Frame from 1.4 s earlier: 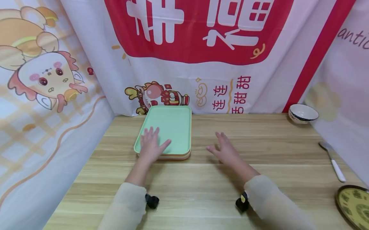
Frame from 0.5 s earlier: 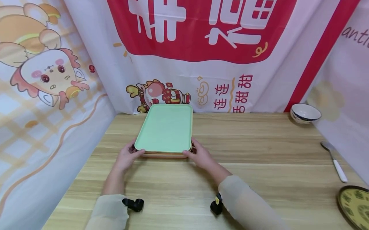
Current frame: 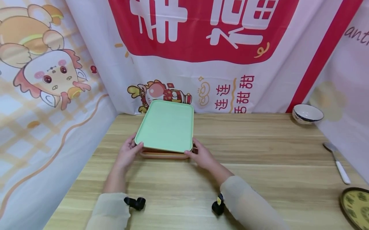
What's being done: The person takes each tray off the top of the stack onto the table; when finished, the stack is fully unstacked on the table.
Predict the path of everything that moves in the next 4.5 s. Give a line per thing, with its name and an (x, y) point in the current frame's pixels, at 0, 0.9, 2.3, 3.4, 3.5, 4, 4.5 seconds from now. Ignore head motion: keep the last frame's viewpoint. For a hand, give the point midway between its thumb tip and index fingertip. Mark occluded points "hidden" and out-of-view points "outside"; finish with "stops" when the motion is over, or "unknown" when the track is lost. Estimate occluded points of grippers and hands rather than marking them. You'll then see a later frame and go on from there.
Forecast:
green tray: (167, 125) (142, 116) (112, 132) (117, 138) stops
left hand: (138, 138) (108, 136) (73, 148) (79, 159) (79, 159) (78, 158) (102, 147)

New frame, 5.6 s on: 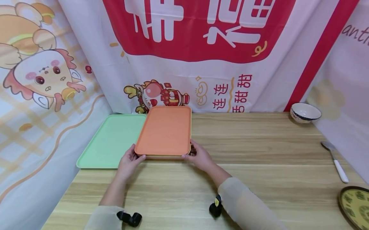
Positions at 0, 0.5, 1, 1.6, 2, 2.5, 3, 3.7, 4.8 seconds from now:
orange tray: (165, 130) (165, 130) (165, 127) (165, 127) (170, 124) (187, 115) (215, 118) (225, 132) (217, 132)
right hand: (183, 147) (183, 146) (182, 142) (183, 141) (190, 139) (210, 133) (238, 136) (247, 147) (237, 147)

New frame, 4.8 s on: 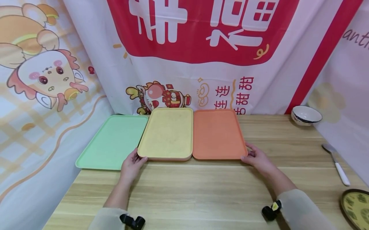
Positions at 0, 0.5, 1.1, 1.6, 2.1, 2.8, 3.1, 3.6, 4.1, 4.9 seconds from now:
yellow tray: (168, 132) (168, 132) (168, 132) (168, 132) (168, 132) (168, 131) (168, 131) (170, 126) (186, 112) (237, 104)
right hand: (239, 149) (237, 152) (226, 143) (197, 142) (187, 143) (188, 140) (187, 140) (190, 137) (209, 127) (260, 121)

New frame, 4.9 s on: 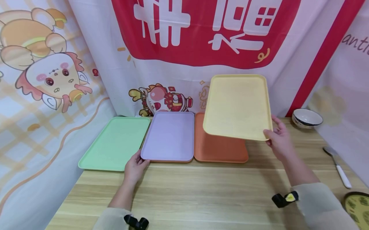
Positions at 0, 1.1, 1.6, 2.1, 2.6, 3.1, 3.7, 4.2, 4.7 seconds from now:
yellow tray: (239, 106) (283, 127) (279, 135) (274, 136) (270, 138) stops
right hand: (261, 122) (312, 138) (307, 143) (300, 145) (300, 151) (299, 153) (293, 139) (246, 132) (209, 138)

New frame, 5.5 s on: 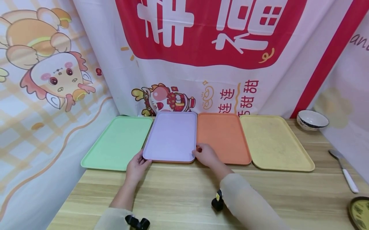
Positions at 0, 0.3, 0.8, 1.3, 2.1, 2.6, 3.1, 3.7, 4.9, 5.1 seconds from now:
purple tray: (172, 135) (172, 136) (172, 134) (172, 133) (181, 127) (206, 121) (227, 118) (236, 125) (228, 169) (229, 172)
right hand: (191, 147) (191, 147) (191, 144) (189, 147) (201, 139) (229, 131) (252, 124) (268, 122) (253, 140) (251, 142)

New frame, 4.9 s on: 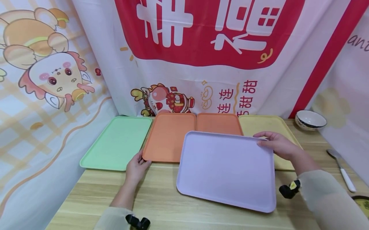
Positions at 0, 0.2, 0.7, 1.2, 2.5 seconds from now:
purple tray: (227, 169) (228, 172) (227, 183) (225, 188) hidden
right hand: (251, 139) (250, 141) (245, 149) (243, 156) unknown

